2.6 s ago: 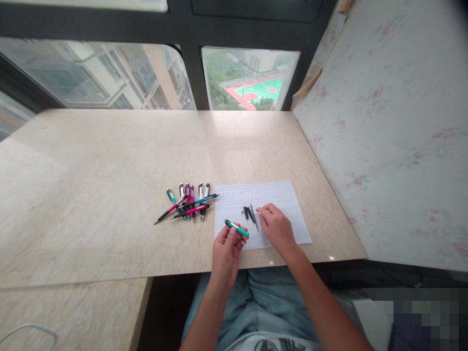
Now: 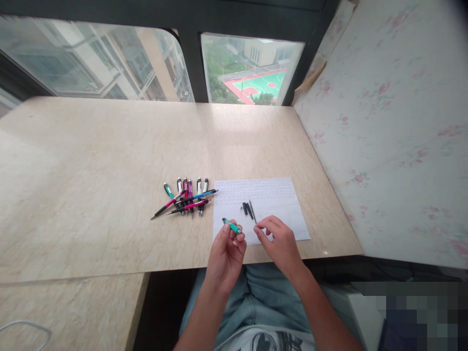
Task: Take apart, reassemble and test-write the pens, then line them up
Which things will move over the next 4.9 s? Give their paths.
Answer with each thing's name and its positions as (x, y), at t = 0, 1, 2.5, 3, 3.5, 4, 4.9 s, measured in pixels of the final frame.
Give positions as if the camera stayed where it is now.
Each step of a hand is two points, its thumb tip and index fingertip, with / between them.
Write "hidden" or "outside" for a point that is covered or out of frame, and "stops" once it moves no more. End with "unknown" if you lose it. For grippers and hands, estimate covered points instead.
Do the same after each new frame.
thin ink refill: (253, 212) (254, 214) (263, 236) (256, 234) (248, 227) (250, 228) (248, 220)
right hand: (257, 228)/(255, 232) (261, 223)/(262, 227) (279, 240)/(272, 241) (267, 233)/(260, 232) (259, 218)/(256, 213) (257, 215)/(254, 210) (272, 221)/(272, 222)

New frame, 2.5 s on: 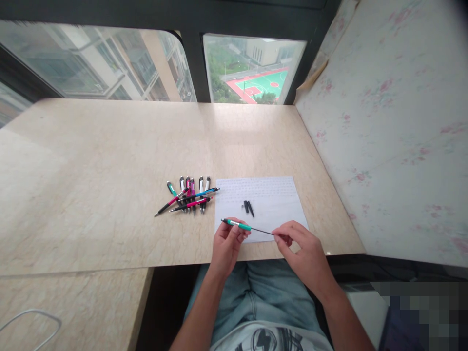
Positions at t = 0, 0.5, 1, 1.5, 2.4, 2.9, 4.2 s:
green pen with black clip: (236, 224) (235, 225) (229, 222) stops
thin ink refill: (263, 232) (256, 230) (249, 224) (250, 225) (248, 217) stops
left hand: (238, 226)/(239, 223) (237, 226)/(238, 224) (230, 222)/(230, 219) stops
right hand: (279, 236)/(272, 238) (267, 230)/(261, 228) (260, 216)/(257, 211) (258, 212)/(255, 208) (272, 218)/(272, 219) (269, 221)/(267, 222) (254, 216)/(255, 215)

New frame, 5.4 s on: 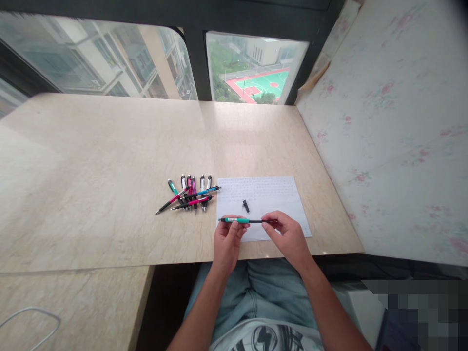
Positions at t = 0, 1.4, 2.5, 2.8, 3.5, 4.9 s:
black rubber pen grip: (246, 207) (246, 207) (246, 207) (246, 207) (246, 207) (267, 220)
left hand: (238, 222)/(237, 220) (245, 227)/(244, 225) (247, 229)/(246, 226) (245, 228)/(244, 225) (233, 222)/(233, 221) (239, 223)/(237, 218)
right hand: (265, 223)/(262, 223) (263, 223)/(266, 234) (262, 222)/(268, 239) (264, 222)/(267, 234) (267, 207)/(263, 217) (272, 223)/(269, 220)

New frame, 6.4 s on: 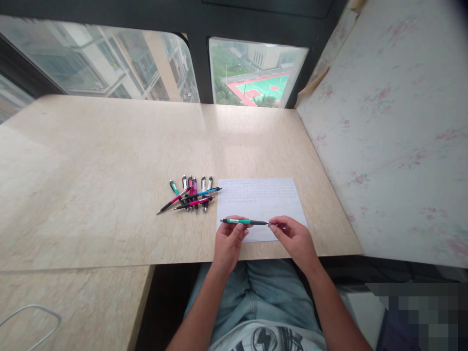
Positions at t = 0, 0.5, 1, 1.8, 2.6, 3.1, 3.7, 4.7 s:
green pen with black clip: (241, 222) (242, 222) (241, 222) (242, 223) (282, 207) (284, 208) (285, 208) (280, 203)
black rubber pen grip: (257, 222) (258, 223) (256, 225) (257, 228) (273, 217) (279, 220) (276, 218) (272, 213)
left hand: (243, 224)/(240, 219) (243, 223)/(240, 220) (242, 223)/(239, 221) (242, 224)/(240, 221) (243, 224)/(248, 226) (236, 224)/(240, 219) stops
right hand: (271, 226)/(269, 224) (269, 225)/(266, 226) (264, 225)/(264, 224) (265, 224)/(262, 244) (275, 213)/(277, 206) (283, 212)/(293, 194) (280, 211)/(296, 192) (275, 207)/(291, 189)

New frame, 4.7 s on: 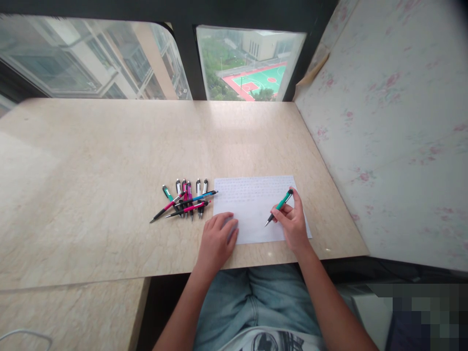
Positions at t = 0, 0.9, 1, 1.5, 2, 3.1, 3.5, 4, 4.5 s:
green pen with black clip: (280, 206) (279, 203) (279, 204) (280, 204) (279, 204) (291, 199) (287, 201) (286, 205) (267, 207)
black rubber pen grip: (271, 217) hidden hidden hidden hidden (273, 197) (285, 219) (285, 223) (268, 217)
small silver pen tip: (267, 223) (259, 200) (258, 201) (259, 201) (259, 201) (267, 196) (284, 226) (286, 232) (269, 226)
right hand: (275, 210)/(292, 189) (261, 194)/(265, 205) (261, 194)/(264, 204) (262, 195)/(265, 205) (263, 195)/(266, 206) (274, 190)/(275, 200) (282, 194)/(290, 182) (282, 203)/(285, 189) (280, 211)/(282, 207)

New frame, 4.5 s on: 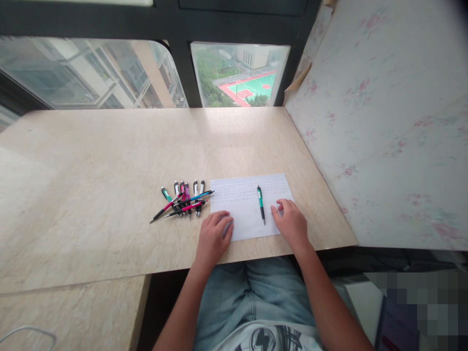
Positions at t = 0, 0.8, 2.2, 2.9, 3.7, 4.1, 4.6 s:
green pen with black clip: (261, 205) (258, 199) (331, 193) (332, 194) (328, 195) stops
black rubber pen grip: (263, 214) (264, 209) hidden hidden (333, 204) stops
pink pen with black grip: (186, 210) (186, 210) (186, 210) (186, 210) (192, 207) (191, 207) (226, 222)
left hand: (231, 225)/(234, 222) (230, 225)/(234, 221) (230, 225)/(233, 221) (230, 226)/(233, 222) (190, 215)/(194, 208) (187, 215)/(190, 208) (233, 222)/(229, 220)
right hand: (274, 207)/(275, 204) (261, 207)/(262, 209) (337, 203)/(337, 202) (337, 203)/(338, 202) (255, 216)/(252, 216) (257, 215)/(254, 215) (251, 217)/(248, 229)

